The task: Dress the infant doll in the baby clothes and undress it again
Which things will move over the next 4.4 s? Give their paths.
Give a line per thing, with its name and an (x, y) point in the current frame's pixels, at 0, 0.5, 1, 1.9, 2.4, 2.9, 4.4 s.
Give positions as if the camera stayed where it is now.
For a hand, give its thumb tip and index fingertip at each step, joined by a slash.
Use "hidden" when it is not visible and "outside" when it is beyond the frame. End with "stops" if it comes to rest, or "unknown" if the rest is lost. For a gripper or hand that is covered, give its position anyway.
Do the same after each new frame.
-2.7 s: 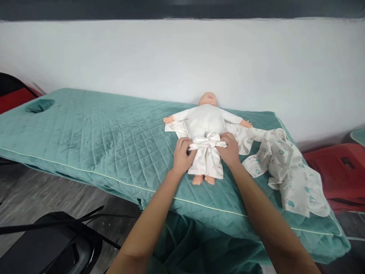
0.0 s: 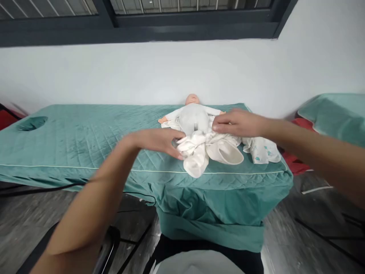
infant doll: (193, 119) (193, 119) (193, 119) (188, 116) (190, 116) (157, 109) (136, 117)
grey-print baby pants: (206, 150) (207, 111) (183, 128) (170, 140) (164, 138) (164, 138) (192, 132)
white baby shirt: (170, 125) (170, 125) (170, 125) (170, 125) (170, 125) (170, 125) (187, 112)
left hand: (185, 158)/(185, 149) (183, 84)/(185, 86) (169, 105)/(152, 104) (169, 132)/(165, 123) (186, 116)/(190, 121) (145, 104)/(155, 111) (190, 131)/(195, 121)
right hand: (211, 129)/(221, 135) (209, 102)/(221, 97) (213, 88)/(223, 96) (189, 116)/(190, 107) (187, 102)/(193, 100) (162, 95)/(169, 95) (192, 118)/(193, 120)

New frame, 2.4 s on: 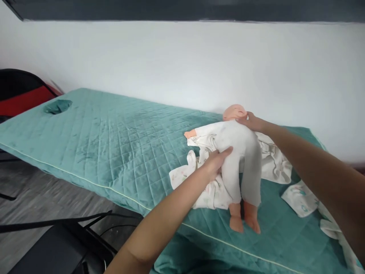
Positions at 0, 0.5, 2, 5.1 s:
infant doll: (237, 143) (194, 126) (162, 128) (162, 128)
grey-print baby pants: (200, 185) (200, 185) (273, 216) outside
white baby shirt: (273, 161) (273, 161) (246, 155) (295, 220)
left hand: (236, 147)/(235, 150) (180, 119)/(189, 127) (241, 177)/(255, 163) (293, 249)/(254, 186)
right hand: (234, 119)/(239, 115) (201, 103)/(208, 103) (248, 156)/(245, 154) unknown

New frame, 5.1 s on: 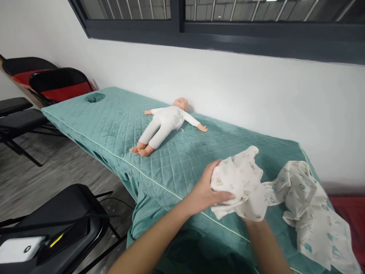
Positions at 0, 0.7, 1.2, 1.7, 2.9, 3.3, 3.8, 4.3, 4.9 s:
grey-print baby pants: (231, 183) (123, 162) (20, 227) (40, 227) hidden (72, 212) stops
white baby shirt: (245, 186) (126, 162) (24, 222) (44, 224) hidden (77, 213) stops
teal-print baby shirt: (317, 225) (317, 225) (317, 225) (317, 225) (308, 206) (236, 173) (230, 172) (232, 174) (238, 180)
teal-print baby pants: (301, 190) hidden hidden hidden (297, 181) hidden hidden hidden hidden
left hand: (235, 199)/(221, 161) (147, 166)/(133, 158) (43, 224)/(30, 219) (58, 228)/(44, 230) (228, 170)/(230, 170) (225, 169)/(219, 154) (218, 163)/(215, 151) (218, 162)/(217, 157) (214, 157)/(218, 158)

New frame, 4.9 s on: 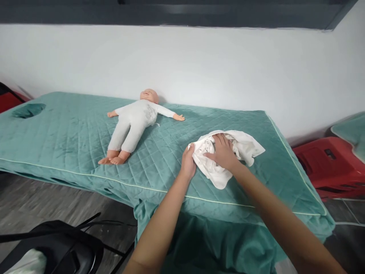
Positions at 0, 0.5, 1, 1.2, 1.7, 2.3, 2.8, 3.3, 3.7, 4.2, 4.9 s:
teal-print baby shirt: (220, 158) (209, 158) (214, 155) (216, 156) (213, 139) (217, 130) (209, 156) (205, 158) (209, 153) (210, 143) (210, 143)
teal-print baby pants: hidden (255, 162) (282, 166) (279, 163) (282, 165) stops
left hand: (195, 143)/(200, 143) (185, 140)/(197, 138) (190, 141)/(196, 139) (197, 144)/(194, 140) (213, 103)/(206, 108) (160, 119)/(171, 108) (180, 135)/(183, 132) (196, 145)/(193, 136) (203, 140)/(198, 127) (202, 129)/(199, 121) (203, 131)/(197, 125)
right hand: (205, 154)/(211, 138) (249, 151)/(251, 146) (276, 157)/(281, 153) (271, 161)/(278, 151) (226, 132)/(221, 111) (271, 119)/(256, 115) (244, 141)/(241, 130) (212, 146)/(216, 137) (218, 141)/(222, 134) (218, 132)/(224, 124) (217, 134)/(218, 127)

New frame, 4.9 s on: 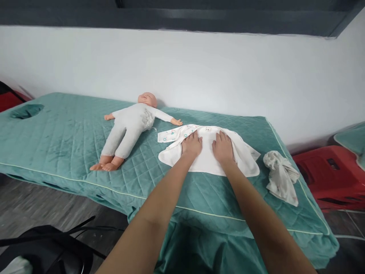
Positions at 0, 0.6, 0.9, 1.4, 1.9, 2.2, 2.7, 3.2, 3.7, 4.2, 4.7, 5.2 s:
teal-print baby shirt: (208, 151) (208, 151) (208, 151) (208, 151) (208, 151) (208, 151) (210, 151) (214, 150) stops
left hand: (200, 137)/(195, 130) (199, 137)/(194, 130) (199, 135)/(193, 131) (200, 141)/(193, 134) (203, 156)/(196, 147) (181, 164)/(182, 154) (169, 150)/(169, 150) (193, 156)/(195, 153) (185, 158)/(185, 150) (198, 159)/(201, 155) (185, 155)/(188, 152) (173, 154)/(172, 148)
right hand: (214, 141)/(216, 133) (208, 137)/(216, 129) (208, 138)/(215, 131) (208, 145)/(215, 137) (210, 162)/(215, 151) (210, 188)/(210, 169) (185, 135)/(194, 127) (193, 129)/(198, 126) (190, 133)/(193, 129) (200, 133)/(203, 129) (201, 131)/(201, 127) (193, 138)/(191, 133)

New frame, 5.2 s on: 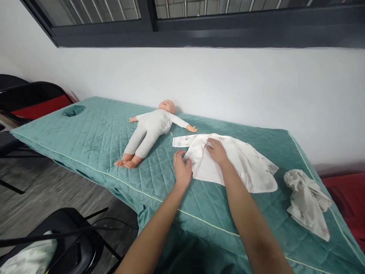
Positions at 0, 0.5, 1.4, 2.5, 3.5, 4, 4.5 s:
left hand: (187, 160)/(186, 153) (196, 172)/(198, 170) (177, 142)/(176, 135) (174, 139)/(176, 135) stops
right hand: (207, 146)/(205, 141) (210, 145)/(206, 143) (204, 147)/(206, 139) (265, 159)/(268, 164) (249, 196)/(242, 188) (251, 193)/(246, 190) (199, 180)/(198, 179)

